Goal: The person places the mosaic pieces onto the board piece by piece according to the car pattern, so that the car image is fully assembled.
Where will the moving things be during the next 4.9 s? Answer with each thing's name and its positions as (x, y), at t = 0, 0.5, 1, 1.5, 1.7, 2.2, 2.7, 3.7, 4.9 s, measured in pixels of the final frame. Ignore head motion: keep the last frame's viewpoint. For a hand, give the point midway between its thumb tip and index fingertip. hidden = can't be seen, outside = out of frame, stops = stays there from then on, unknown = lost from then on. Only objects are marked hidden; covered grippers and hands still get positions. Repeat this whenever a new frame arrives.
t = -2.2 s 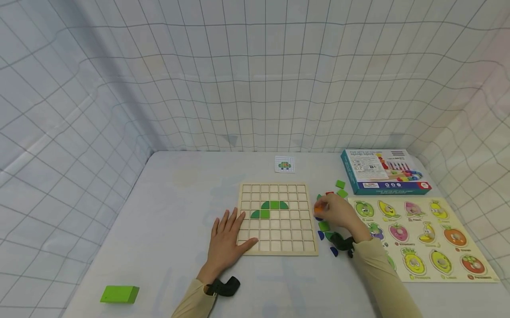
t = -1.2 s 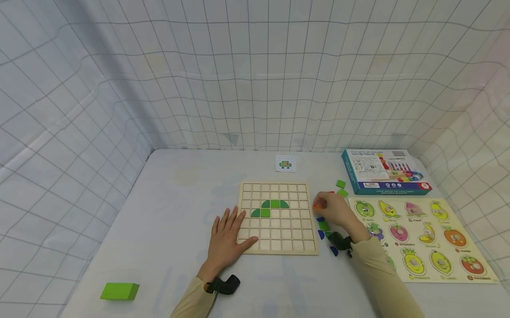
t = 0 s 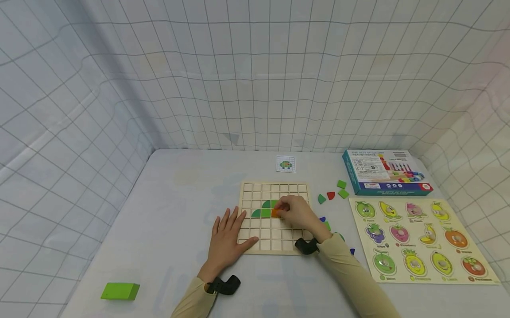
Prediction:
red quarter-circle tile: (331, 195) (331, 195) (331, 195) (331, 195) (331, 195) (331, 194) (331, 196) (332, 205) (314, 206)
right hand: (268, 212) (269, 213) (272, 212) (301, 201) (314, 197) (323, 194) (323, 197) (322, 203) (302, 208)

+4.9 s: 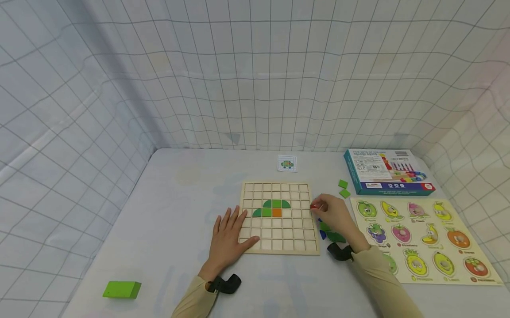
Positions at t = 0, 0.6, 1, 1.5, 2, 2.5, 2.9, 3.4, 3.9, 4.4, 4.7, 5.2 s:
red quarter-circle tile: (315, 206) (289, 210) stops
right hand: (303, 208) (280, 212) (277, 212) (278, 212) (278, 214) (282, 215) (303, 203) (313, 200) (316, 203) (318, 207) stops

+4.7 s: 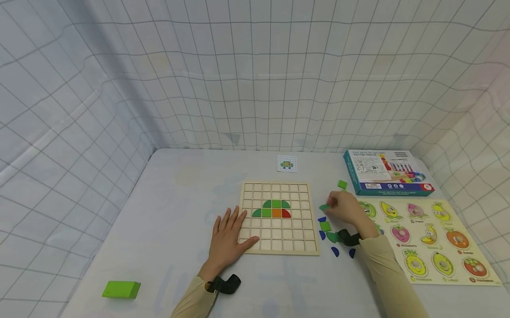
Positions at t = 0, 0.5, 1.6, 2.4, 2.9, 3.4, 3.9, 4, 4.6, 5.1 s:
dark green quarter-circle tile: (324, 208) (325, 207) (296, 213) stops
right hand: (318, 209) (318, 209) (288, 213) (288, 213) (290, 213) (314, 209) (328, 228) (328, 232) (324, 237) (324, 238)

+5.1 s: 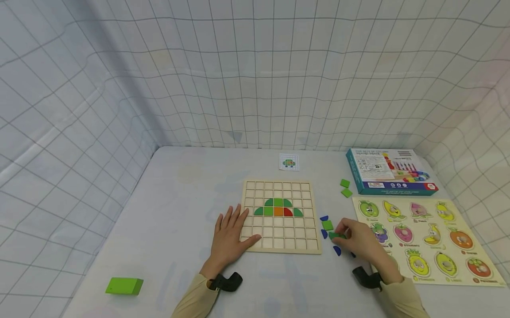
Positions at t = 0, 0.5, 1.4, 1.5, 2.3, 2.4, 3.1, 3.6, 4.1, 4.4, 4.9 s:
dark green quarter-circle tile: (334, 235) (326, 231) (266, 222) (262, 221) stops
right hand: (326, 237) (315, 234) (260, 221) (255, 220) (251, 220) (251, 221) (254, 221) (249, 221) (250, 221) (264, 217) (299, 216)

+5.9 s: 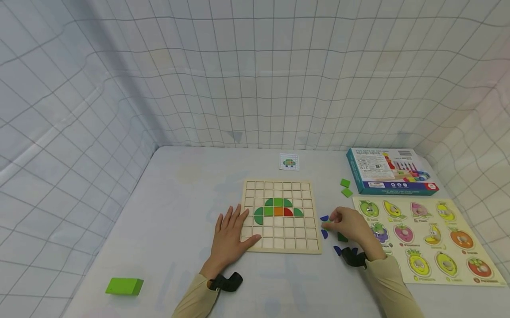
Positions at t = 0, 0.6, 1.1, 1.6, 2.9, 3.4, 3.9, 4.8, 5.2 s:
light green square tile: (328, 226) (330, 222) (330, 215) (299, 212) (268, 220) stops
right hand: (319, 224) (320, 222) (318, 215) (291, 216) (261, 219) (262, 218) (263, 219) (293, 205) (321, 195)

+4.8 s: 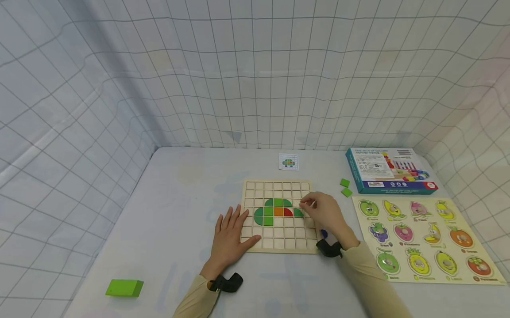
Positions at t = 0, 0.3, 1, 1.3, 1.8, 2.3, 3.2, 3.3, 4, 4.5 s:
light green square tile: (347, 192) (347, 192) (347, 193) (345, 193) (343, 195) (339, 196) (292, 210) (289, 213) (277, 222) (278, 221)
right hand: (293, 205) (321, 195) (336, 194) (336, 194) (334, 197) (331, 197) (285, 212) (282, 214) (271, 221) (272, 220)

